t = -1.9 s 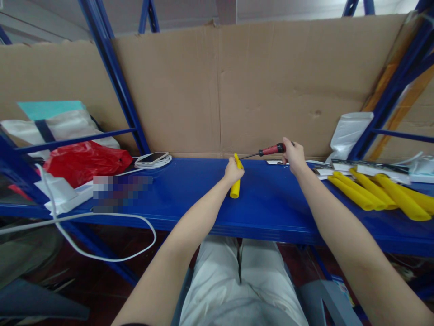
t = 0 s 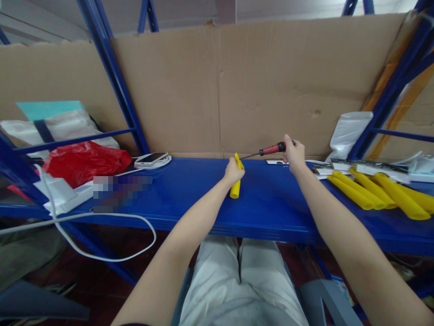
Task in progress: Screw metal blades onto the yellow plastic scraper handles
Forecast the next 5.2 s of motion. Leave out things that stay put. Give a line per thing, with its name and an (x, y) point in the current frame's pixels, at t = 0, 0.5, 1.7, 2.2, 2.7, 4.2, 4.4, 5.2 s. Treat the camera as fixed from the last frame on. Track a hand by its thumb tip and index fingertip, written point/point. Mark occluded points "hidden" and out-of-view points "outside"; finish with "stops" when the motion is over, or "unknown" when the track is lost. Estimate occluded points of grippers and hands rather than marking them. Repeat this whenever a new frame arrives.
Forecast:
red and black screwdriver: (269, 149) (269, 149) (271, 150) (272, 150) (275, 149) (252, 174) stops
left hand: (242, 173)/(239, 162) (242, 173)/(239, 162) (242, 173)/(239, 162) (242, 173)/(240, 163) (244, 173)/(241, 162) (251, 174)/(253, 163) (251, 174)/(254, 164) (247, 173)/(248, 161)
right hand: (282, 132)/(285, 143) (283, 129)/(284, 143) (283, 136)/(285, 144) (284, 135)/(284, 144) (290, 137)/(287, 142) (254, 162)/(253, 163) (255, 161)/(254, 162) (288, 165)/(286, 165)

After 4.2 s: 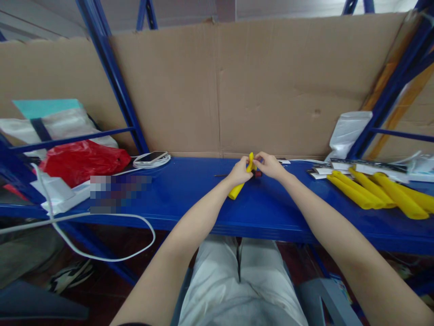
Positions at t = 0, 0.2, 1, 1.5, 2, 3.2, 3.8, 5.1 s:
yellow plastic scraper handle: (242, 180) (242, 181) (240, 178) (241, 178) (245, 175) (243, 173) (235, 170) (236, 172)
left hand: (250, 174)/(252, 163) (251, 174)/(253, 163) (246, 172)/(248, 160) (250, 173)/(250, 161) (255, 166)/(253, 156) (250, 163)/(249, 157) (236, 160)/(233, 154) (239, 162)/(235, 156)
right hand: (254, 161)/(253, 162) (255, 161)/(254, 161) (288, 164)/(285, 164) (290, 162)/(288, 162) (276, 150)/(263, 154) (266, 150)/(254, 153) (260, 162)/(253, 162) (286, 166)/(276, 162)

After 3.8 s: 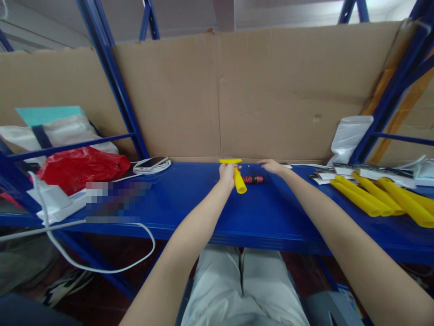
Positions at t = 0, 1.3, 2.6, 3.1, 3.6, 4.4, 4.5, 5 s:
metal scraper blade: hidden hidden hidden hidden (267, 170) (300, 175) (299, 175) (297, 173)
left hand: (237, 165)/(234, 159) (240, 168)/(236, 161) (243, 169)/(239, 162) (245, 179)/(263, 170) (244, 181)/(262, 173) (244, 179)/(260, 170) stops
right hand: (262, 167)/(254, 167) (288, 170)/(277, 166) (291, 173)/(284, 170) (277, 162)/(275, 168) (263, 170)/(265, 175) (303, 178)/(304, 180) (303, 180)/(304, 181) (296, 177)/(297, 180)

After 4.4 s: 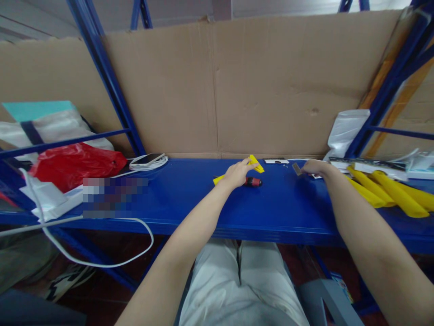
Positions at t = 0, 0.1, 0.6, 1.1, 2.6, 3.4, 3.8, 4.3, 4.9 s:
yellow plastic scraper handle: (239, 172) (239, 172) (239, 171) (238, 172) (239, 173) (251, 164) (263, 157) (255, 162) (264, 167)
left hand: (241, 174)/(258, 165) (241, 174)/(257, 165) (241, 174)/(257, 165) (241, 174)/(258, 164) (243, 176)/(260, 156) (242, 171)/(258, 151) (252, 173)/(261, 155) (263, 175)/(257, 156) (257, 176)/(256, 159)
right hand: (300, 173)/(301, 174) (299, 174)/(301, 176) (293, 172)/(294, 175) (292, 170)/(293, 171) (273, 173)/(268, 175) (255, 160)/(254, 167) (279, 147)/(276, 150) (255, 163)/(250, 155) (260, 164)/(257, 158)

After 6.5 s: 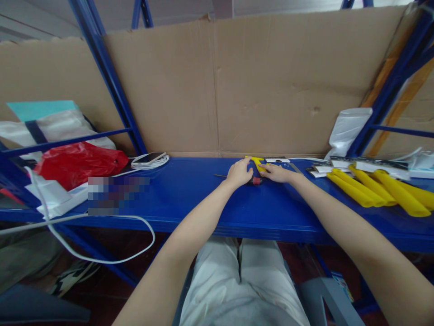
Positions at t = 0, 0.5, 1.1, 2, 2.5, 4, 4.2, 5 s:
right hand: (258, 171)/(255, 165) (259, 170)/(257, 164) (260, 172)/(257, 165) (274, 173)/(266, 171) (271, 173)/(264, 171) (325, 166)/(331, 165) (327, 166)/(332, 166) (330, 170)/(339, 167)

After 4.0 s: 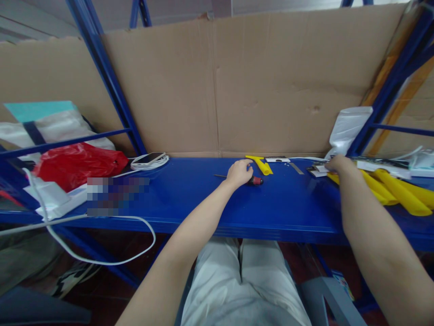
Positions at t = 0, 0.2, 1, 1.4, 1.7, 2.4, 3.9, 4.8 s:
yellow plastic scraper handle: (370, 190) (370, 190) (360, 186) (368, 184) (362, 181) (282, 175) (262, 177) (226, 160)
black and white card sleeve: hidden hidden (336, 161) (326, 159) (314, 150) (260, 152) (250, 155) (256, 154)
left hand: (249, 167)/(253, 161) (250, 168)/(253, 162) (250, 167)/(253, 162) (250, 167)/(253, 162) (250, 168)/(253, 162) (257, 164)/(256, 155) (242, 152)/(245, 152) (222, 155)/(213, 152)
right hand: (325, 165)/(331, 164) (327, 165)/(332, 165) (330, 169)/(339, 166) (328, 161)/(333, 160) (321, 154)/(320, 151) (265, 161)/(265, 151) (258, 156)/(264, 161) (265, 145)/(272, 153)

